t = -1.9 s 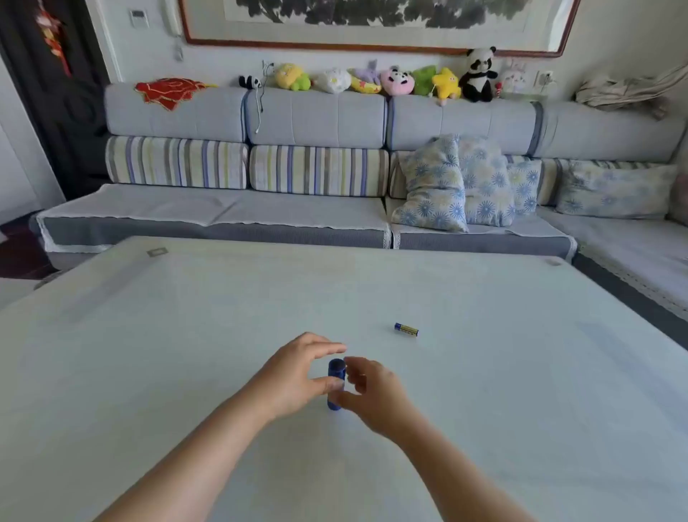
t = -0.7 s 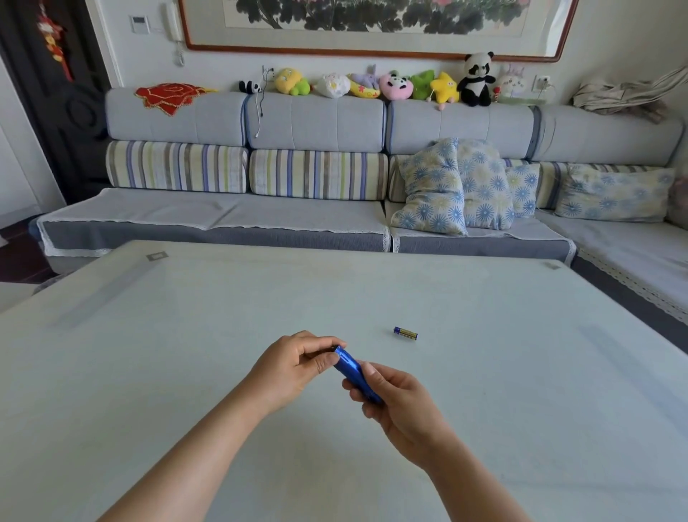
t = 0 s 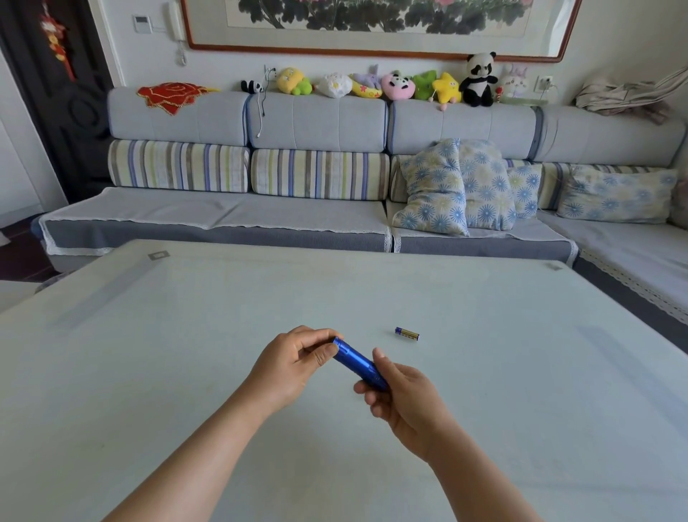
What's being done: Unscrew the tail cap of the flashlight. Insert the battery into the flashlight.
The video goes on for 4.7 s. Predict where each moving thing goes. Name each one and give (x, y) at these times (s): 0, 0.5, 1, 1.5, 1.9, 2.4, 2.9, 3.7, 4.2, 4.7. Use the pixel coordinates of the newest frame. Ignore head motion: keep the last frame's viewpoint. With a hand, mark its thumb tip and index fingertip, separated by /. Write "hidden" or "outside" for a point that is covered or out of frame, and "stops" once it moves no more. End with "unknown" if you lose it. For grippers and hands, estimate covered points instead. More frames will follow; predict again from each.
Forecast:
blue flashlight body: (362, 367) (365, 367) (368, 368) (367, 368) (368, 367) (382, 370) (388, 371) (393, 369) (398, 367) (429, 359)
blue flashlight tail cap: (334, 343) (339, 344) (342, 343) (341, 343) (335, 340) (314, 367) (304, 391) hidden hidden hidden
left hand: (335, 342)/(348, 338) (341, 344)/(351, 339) (344, 344)/(355, 340) (343, 344)/(354, 342) (336, 343)/(343, 335) (320, 373)/(320, 357) (303, 391)/(303, 368) (318, 345)/(335, 335) (366, 372)/(380, 378) (359, 365)/(364, 359)
right hand: (373, 351)/(351, 369) (375, 348)/(353, 367) (377, 346)/(353, 367) (376, 348)/(355, 368) (371, 370)/(365, 361) (387, 374)/(377, 362) (393, 374)/(384, 365) (395, 363)/(388, 360) (394, 368)/(391, 361) (427, 353)/(423, 353)

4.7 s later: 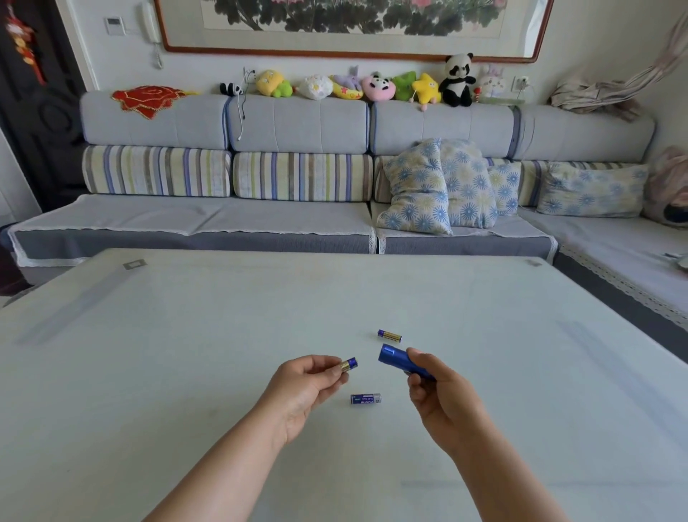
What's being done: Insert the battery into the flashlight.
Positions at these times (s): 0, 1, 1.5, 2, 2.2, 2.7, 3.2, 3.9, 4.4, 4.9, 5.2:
blue flashlight body: (407, 363) (416, 366) (414, 365) (413, 376) (413, 376) (408, 381) (384, 387) (369, 387) (373, 388) stops
blue and silver battery: (365, 398) (365, 398) (365, 398) (365, 397) (365, 398) (358, 374) (342, 377) hidden hidden hidden hidden
left hand: (338, 372)/(342, 365) (350, 364)/(353, 365) (348, 359)/(355, 364) (360, 398)/(361, 384) (360, 396)/(362, 390) (348, 380)/(355, 372) (330, 384)/(340, 376) (334, 383)/(341, 359) (284, 365)/(302, 342) (289, 418)/(276, 388) (289, 412)/(284, 404)
right hand: (405, 356)/(402, 357) (414, 360)/(412, 360) (412, 360)/(409, 359) (412, 369)/(407, 368) (411, 371)/(408, 369) (406, 375)/(403, 376) (381, 382)/(377, 381) (366, 381)/(360, 381) (372, 382)/(365, 383) stops

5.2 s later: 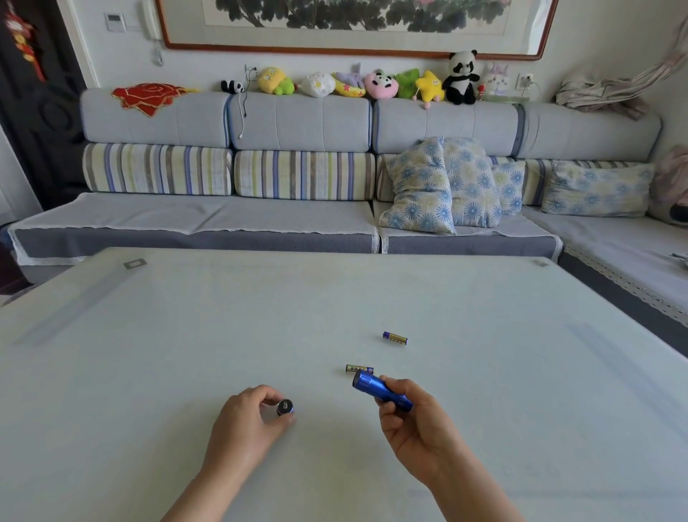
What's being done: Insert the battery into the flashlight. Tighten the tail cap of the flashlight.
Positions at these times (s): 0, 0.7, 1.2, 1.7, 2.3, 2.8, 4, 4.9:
blue flashlight tail cap: (285, 407) (323, 379) (336, 379) (338, 377) (338, 382) (342, 384) (343, 378) (341, 374)
left hand: (293, 417)/(288, 409) (325, 391)/(336, 366) (335, 393)/(343, 371) (339, 388)/(347, 369) (341, 392)/(350, 374) (344, 393)/(357, 377) (345, 387)/(357, 367) (343, 382)/(352, 364)
right hand: (379, 386)/(375, 386) (373, 383)/(366, 381) (372, 389)/(363, 378) (371, 388)/(369, 376) (373, 382)/(364, 390) (381, 363)/(366, 396) (381, 360)/(368, 371) (364, 387)/(367, 363)

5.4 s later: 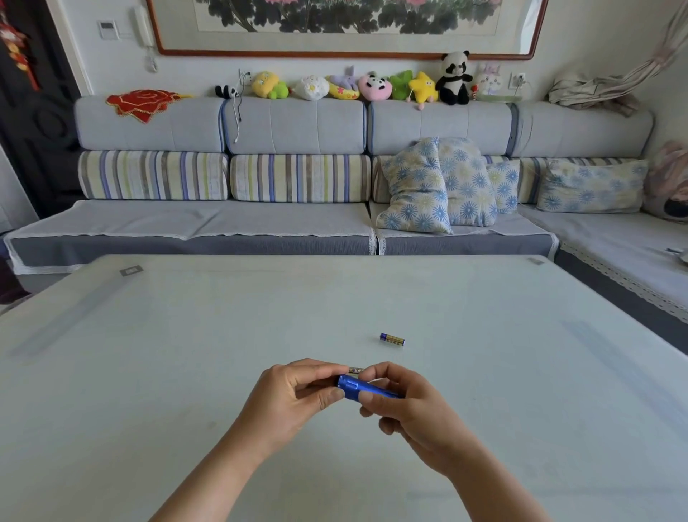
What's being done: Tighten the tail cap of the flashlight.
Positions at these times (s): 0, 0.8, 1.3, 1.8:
blue flashlight body: (371, 392) (349, 400) (343, 398) (343, 400)
left hand: (340, 390)/(353, 371) (346, 373)/(349, 365) (346, 379)/(345, 367) (349, 383)/(352, 371)
right hand: (359, 401)/(359, 386) (346, 403)/(343, 380) stops

